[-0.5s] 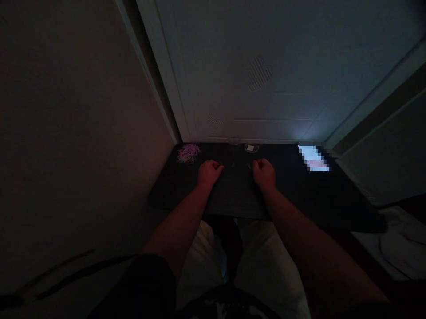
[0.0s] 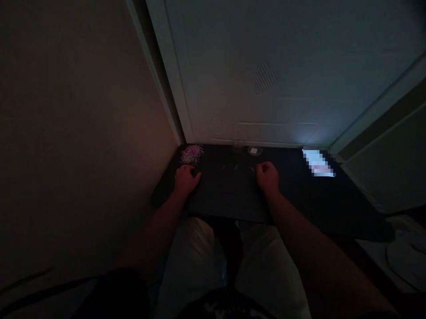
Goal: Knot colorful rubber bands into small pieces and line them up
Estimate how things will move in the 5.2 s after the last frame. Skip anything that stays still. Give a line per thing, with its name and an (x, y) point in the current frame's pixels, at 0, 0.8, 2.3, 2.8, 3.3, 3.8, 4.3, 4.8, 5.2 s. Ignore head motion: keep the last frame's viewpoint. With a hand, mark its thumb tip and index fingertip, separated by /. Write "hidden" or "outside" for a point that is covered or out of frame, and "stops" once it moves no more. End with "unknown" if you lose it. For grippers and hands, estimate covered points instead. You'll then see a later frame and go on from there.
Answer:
left hand: (199, 174)/(194, 170) (183, 164)/(183, 165) (238, 187)/(237, 187) (236, 184)/(235, 186) (236, 183)/(236, 186) (237, 185)/(236, 186) (238, 187)/(237, 188) (237, 188)/(236, 189) (238, 187)/(237, 184)
right hand: (258, 165)/(258, 169) (258, 166)/(259, 169) (240, 185)/(240, 186) stops

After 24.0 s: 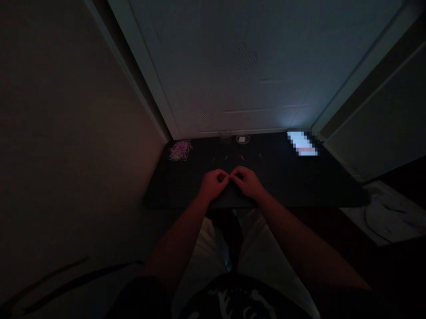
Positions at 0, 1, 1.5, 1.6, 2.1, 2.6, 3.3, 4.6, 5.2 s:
thin bluish rubber band: (230, 175) (231, 180) (234, 181) (232, 178) (230, 174) (228, 175) (227, 175) (226, 154) (229, 156)
left hand: (228, 178)/(227, 179) (227, 182)/(227, 182) (228, 181)/(228, 181) (228, 181)/(228, 181) (226, 178)/(226, 179) (226, 175)/(225, 177) (224, 174)/(223, 176) (223, 160)/(228, 156) (222, 160)/(230, 156)
right hand: (232, 177)/(231, 178) (234, 174)/(240, 171) (240, 173)/(244, 170) (239, 171)/(243, 169) (234, 176)/(232, 174) (229, 177)/(227, 177) (231, 177)/(230, 176) stops

